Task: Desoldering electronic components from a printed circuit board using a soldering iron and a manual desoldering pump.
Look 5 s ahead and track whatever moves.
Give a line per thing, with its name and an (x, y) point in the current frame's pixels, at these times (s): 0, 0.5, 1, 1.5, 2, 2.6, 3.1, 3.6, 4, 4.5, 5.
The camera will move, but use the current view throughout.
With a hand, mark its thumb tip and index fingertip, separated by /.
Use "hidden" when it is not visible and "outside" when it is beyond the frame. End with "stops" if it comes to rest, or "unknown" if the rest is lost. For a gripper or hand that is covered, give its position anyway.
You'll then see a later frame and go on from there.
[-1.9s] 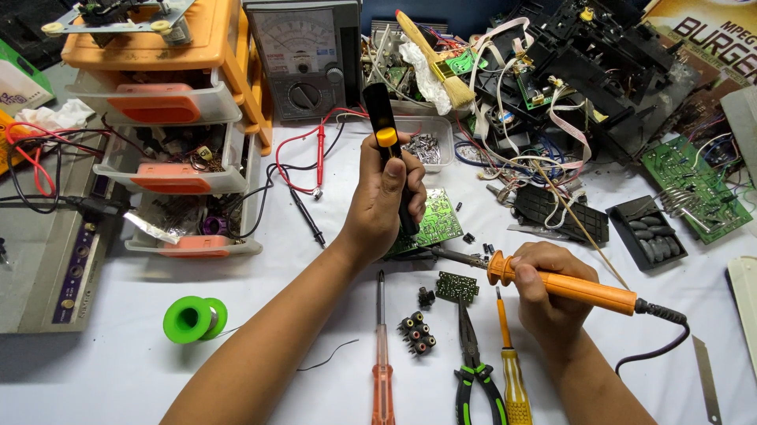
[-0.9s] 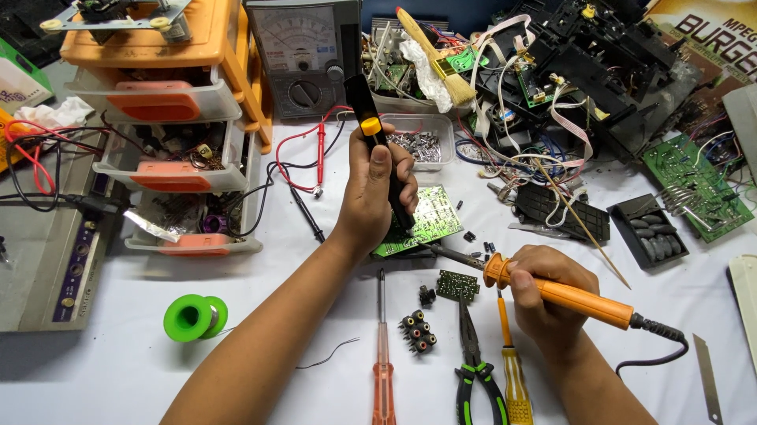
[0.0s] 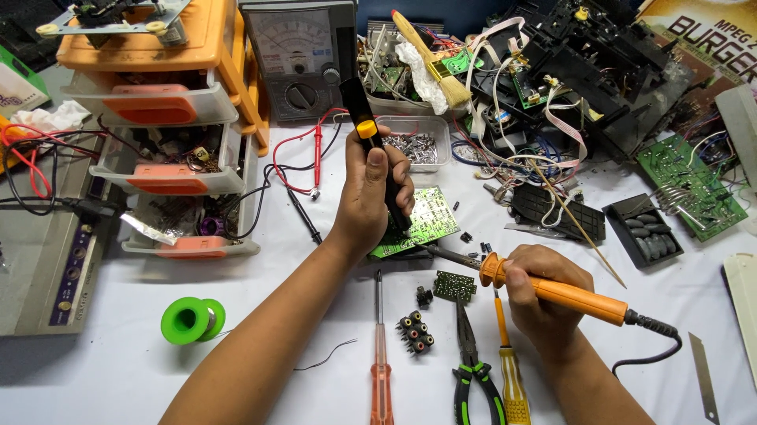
black desoldering pump with yellow plunger: (377, 162) (379, 161) (379, 161) (379, 161) (386, 163) (392, 167) (380, 157) (345, 109) (365, 87) (364, 80) (372, 134)
orange-handled soldering iron: (524, 281) (526, 283) (528, 282) (527, 282) (527, 281) (527, 281) (543, 278) (557, 272) (559, 278) (562, 278) (555, 271)
left hand: (378, 151)/(391, 138) (379, 152)/(393, 138) (379, 153)/(393, 138) (379, 153)/(392, 139) (385, 156)/(401, 142) (394, 163)/(407, 147) (380, 148)/(393, 137) (315, 97)/(350, 86) (314, 36)/(370, 83) (358, 66)/(369, 70) (373, 134)/(388, 111)
right hand: (515, 267)/(513, 276) (518, 271)/(513, 276) (519, 270)/(514, 275) (517, 270)/(513, 275) (518, 270)/(513, 275) (517, 269)/(514, 275) (535, 267)/(532, 269) (551, 256)/(547, 263) (550, 264)/(544, 269) (551, 264)/(545, 269) (547, 258)/(540, 262)

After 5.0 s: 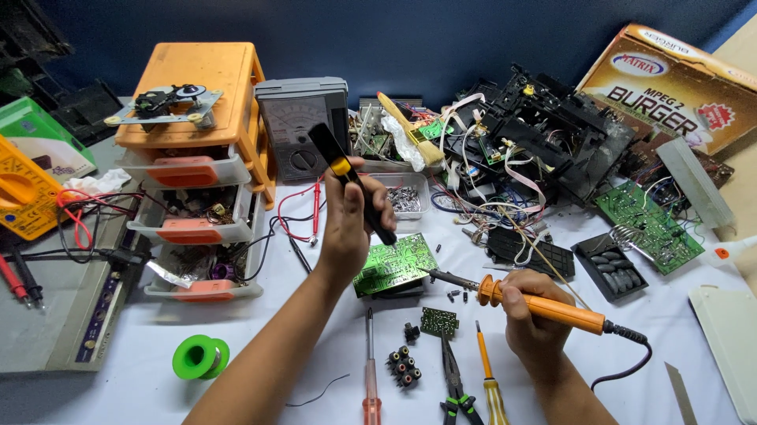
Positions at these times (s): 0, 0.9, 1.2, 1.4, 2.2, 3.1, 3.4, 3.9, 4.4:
black desoldering pump with yellow plunger: (355, 189) (375, 211) stops
orange-handled soldering iron: (519, 300) (506, 306) (504, 308) (503, 308) (503, 303) stops
left hand: (355, 189)/(368, 171) (377, 208)/(392, 206) stops
right hand: (511, 288)/(507, 293) (498, 295)/(493, 300) (494, 296)/(490, 302) (493, 296)/(489, 303) (495, 292)/(490, 298) stops

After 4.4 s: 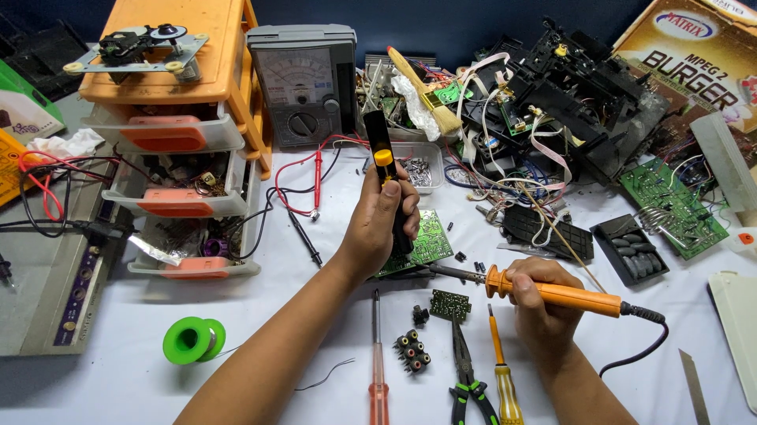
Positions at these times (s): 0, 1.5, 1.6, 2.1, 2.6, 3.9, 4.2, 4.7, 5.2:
black desoldering pump with yellow plunger: (389, 187) (389, 186) (389, 186) (388, 185) (388, 184) (394, 189) (398, 194) (390, 185) (365, 134)
orange-handled soldering iron: (526, 289) (525, 287) (525, 287) (525, 278) (525, 278) (525, 279) (525, 279) (530, 279) (558, 270)
left hand: (395, 184)/(409, 180) (394, 183)/(407, 180) (394, 183)/(407, 181) (389, 183)/(407, 178) (389, 183)/(408, 176) (393, 189)/(414, 184) (400, 192)/(418, 186) (389, 185)/(410, 177) (338, 122)/(369, 122)
right hand: (520, 276)/(513, 281) (520, 274)/(514, 283) (520, 273)/(515, 281) (524, 264)/(514, 273) (525, 265)/(515, 274) (525, 266)/(518, 274) (525, 268)/(517, 274) (529, 266)/(520, 274) (561, 256)/(551, 267)

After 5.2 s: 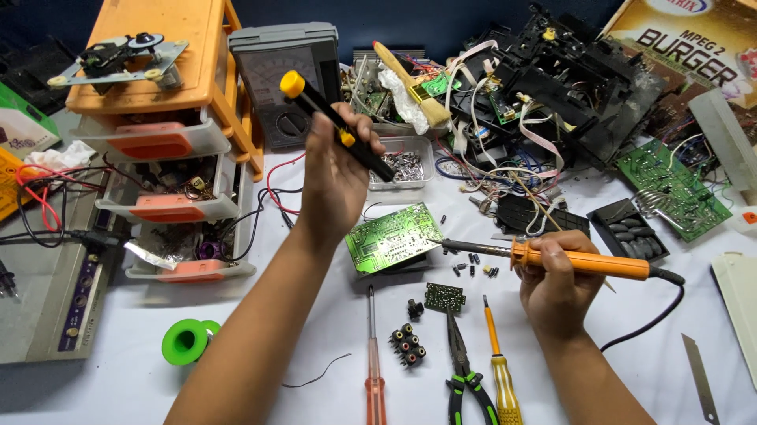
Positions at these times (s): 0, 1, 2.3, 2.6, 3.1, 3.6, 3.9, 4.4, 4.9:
black desoldering pump with yellow plunger: (343, 130) (354, 96) (358, 112) (329, 141) (287, 147) (263, 132) (303, 119) (373, 169) (376, 179)
orange-handled soldering iron: (548, 257) (549, 260) (551, 261) (572, 250) (499, 197) (487, 186) (571, 209) (548, 270) (531, 286)
left hand: (315, 120)/(348, 118) (334, 72)/(352, 70) (348, 98)/(363, 105) (292, 117)/(320, 127) (242, 128)/(257, 122) (201, 121)/(238, 107) (271, 116)/(292, 84) (374, 170)/(391, 154) (377, 175)/(394, 170)
right hand: (550, 243)/(541, 255) (550, 246)/(541, 254) (550, 249)/(541, 257) (573, 248)/(567, 242) (451, 222)/(471, 206) (460, 200)/(468, 187) (579, 218)/(569, 197) (548, 264)/(544, 263) (531, 275)/(524, 282)

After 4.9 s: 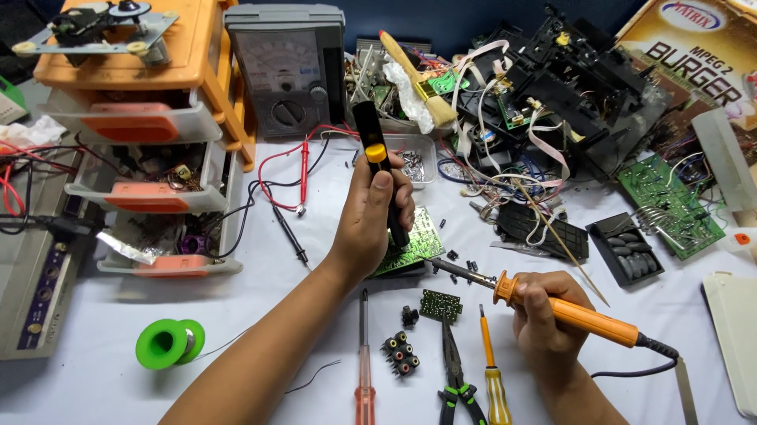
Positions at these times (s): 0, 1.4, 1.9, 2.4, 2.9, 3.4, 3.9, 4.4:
orange-handled soldering iron: (535, 300) (519, 302) stops
right hand: (536, 288)/(527, 294) (515, 289)/(511, 301) stops

